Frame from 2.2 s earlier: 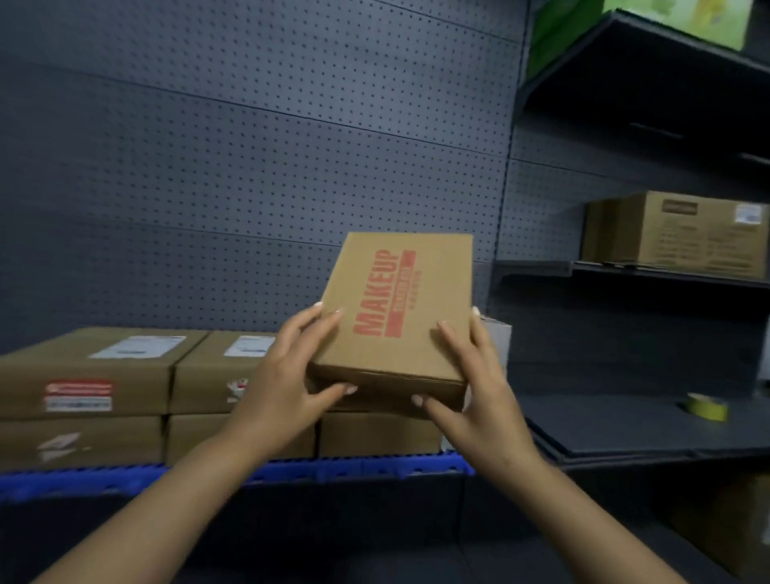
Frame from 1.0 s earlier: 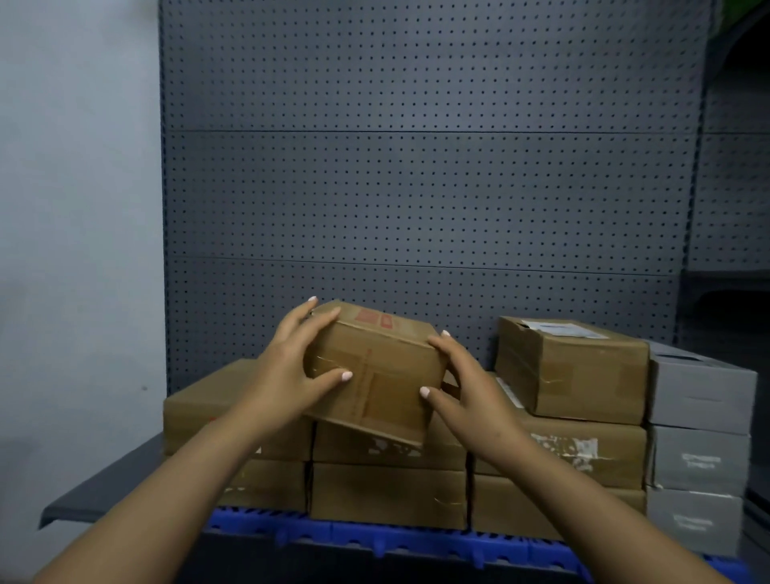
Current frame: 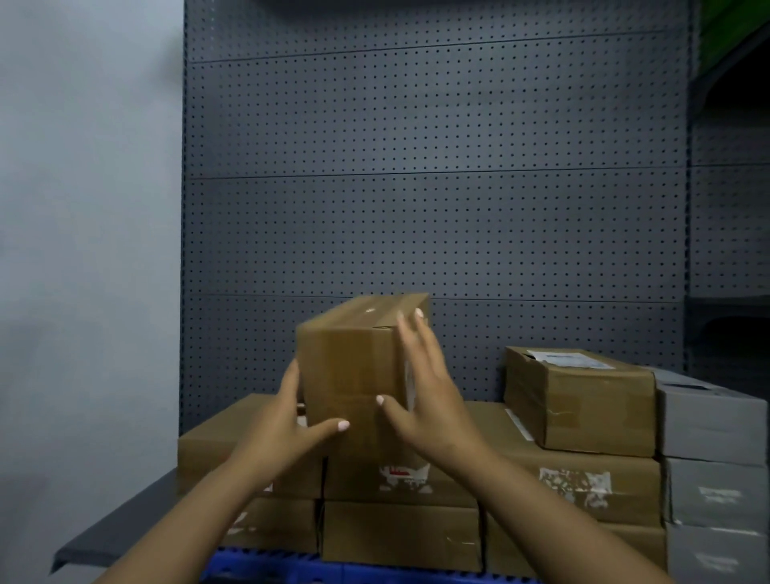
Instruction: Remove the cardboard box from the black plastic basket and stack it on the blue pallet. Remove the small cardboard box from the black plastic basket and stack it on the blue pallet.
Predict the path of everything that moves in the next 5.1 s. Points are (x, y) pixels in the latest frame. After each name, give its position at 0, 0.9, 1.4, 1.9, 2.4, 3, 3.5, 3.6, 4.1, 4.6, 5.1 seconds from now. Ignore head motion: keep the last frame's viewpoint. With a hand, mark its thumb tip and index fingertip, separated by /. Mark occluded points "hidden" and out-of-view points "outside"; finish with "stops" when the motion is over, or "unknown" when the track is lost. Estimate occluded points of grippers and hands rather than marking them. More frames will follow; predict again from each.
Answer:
brown cardboard box with red MAKEUP print: (361, 371) (353, 390) (427, 366) (468, 404) (474, 401) (471, 395) (465, 389) (465, 389) (465, 389) hidden hidden
left hand: (350, 423)/(311, 346) (322, 429)/(288, 371) (409, 411)/(382, 368) (463, 419)/(430, 345) (496, 397)/(472, 345) (500, 397)/(481, 352) (549, 483)/(533, 409) (584, 543)/(555, 460) outside outside outside
right hand: (372, 394)/(399, 313) (358, 468)/(376, 383) (468, 401)/(459, 344) (534, 388)/(538, 347) (558, 392)/(557, 359) (559, 406)/(559, 357) (610, 496)/(599, 433) (638, 564)/(620, 489) outside unknown

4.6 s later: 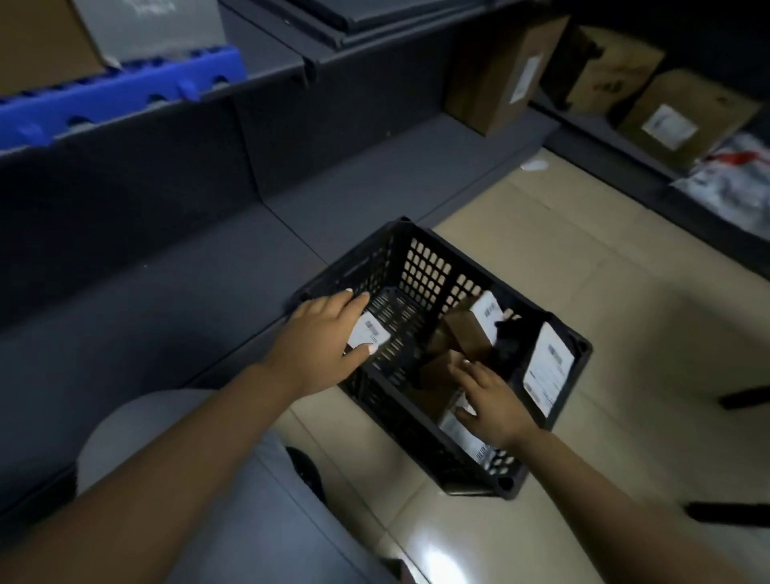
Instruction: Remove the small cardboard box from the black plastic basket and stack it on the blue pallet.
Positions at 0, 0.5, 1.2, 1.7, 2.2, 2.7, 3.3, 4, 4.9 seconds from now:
small cardboard box with white label: (457, 424) (457, 424) (443, 406) (413, 320) (374, 280) (362, 262) (337, 254) (361, 258) (383, 228)
small cardboard box with white label: (475, 323) (475, 323) (475, 323) (475, 323) (475, 323) (475, 323) (475, 323) (442, 314) (436, 284)
left hand: (372, 344)/(363, 290) (407, 352)/(401, 300) (393, 348)/(384, 297) (397, 371)/(385, 283) (395, 335)/(336, 241) (376, 316)/(318, 226) (387, 304)/(299, 218) (384, 306)/(336, 227) (407, 274)/(363, 192)
right hand: (451, 405)/(451, 361) (455, 429)/(456, 391) (434, 420)/(434, 368) (394, 332)/(422, 268) (362, 289)/(401, 227) (379, 314)/(389, 227) (374, 309)/(380, 227) (424, 337)/(459, 300) (409, 310)/(439, 274)

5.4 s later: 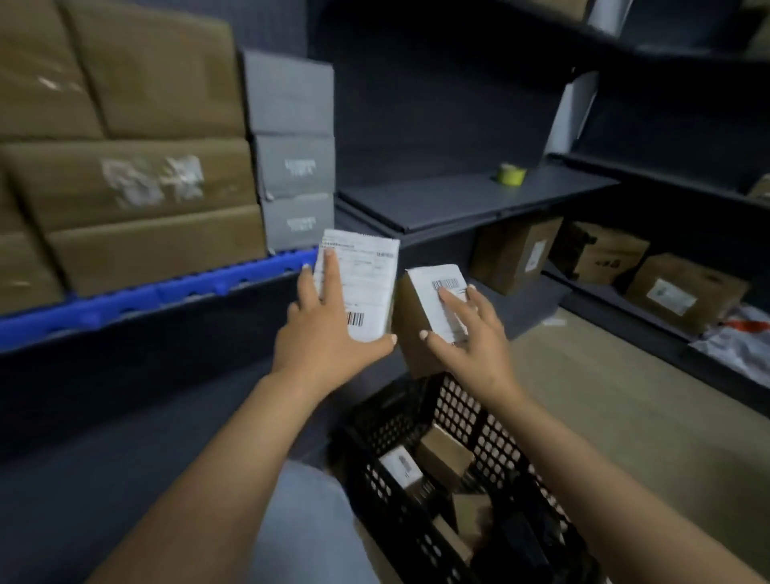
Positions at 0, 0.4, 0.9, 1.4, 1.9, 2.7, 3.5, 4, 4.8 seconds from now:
small cardboard box with white label: (357, 283) outside hidden hidden outside outside outside outside outside
small cardboard box with white label: (430, 315) (164, 83) hidden outside outside outside outside outside outside
left hand: (398, 335)/(329, 243) (32, 141)/outside unknown
right hand: (423, 331)/(439, 289) (158, 123)/(189, 34) unknown

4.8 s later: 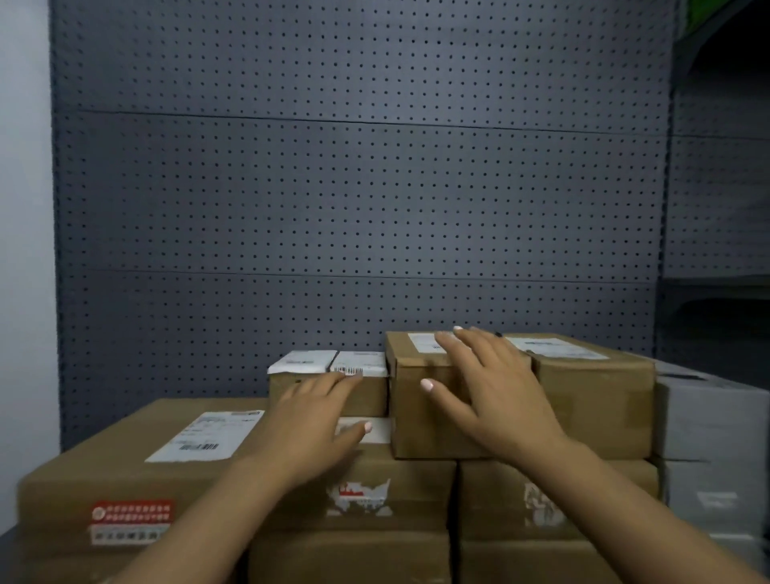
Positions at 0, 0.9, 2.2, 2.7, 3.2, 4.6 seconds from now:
left hand: (374, 413)/(364, 359) outside outside outside outside outside

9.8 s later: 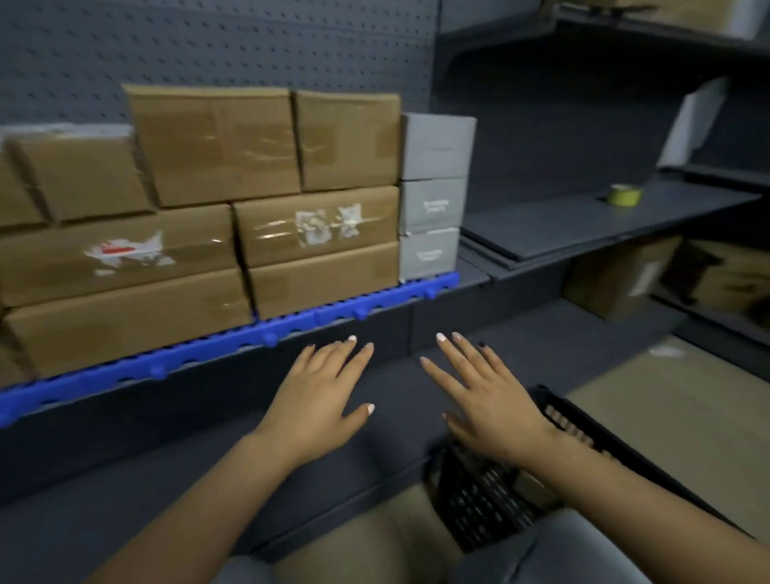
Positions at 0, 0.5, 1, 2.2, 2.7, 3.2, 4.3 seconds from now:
small taped cardboard box: hidden (550, 475) (550, 475) (553, 469) (554, 477) (551, 461) (532, 455)
small brown cardboard box: hidden (587, 521) (587, 521) (580, 511) (578, 511) (575, 505) (576, 488)
left hand: (371, 409)/(363, 358) (519, 435)/(510, 384) (535, 449)/(538, 407) (531, 482)/(539, 451) (531, 491)/(542, 451) (537, 483)/(531, 441) (523, 478)/(521, 431)
right hand: (449, 430)/(428, 364) (621, 479)/(614, 423) (605, 505)/(609, 470) (570, 531)/(583, 482) (568, 530)/(583, 483) (583, 510)/(598, 465) (576, 521)/(585, 469)

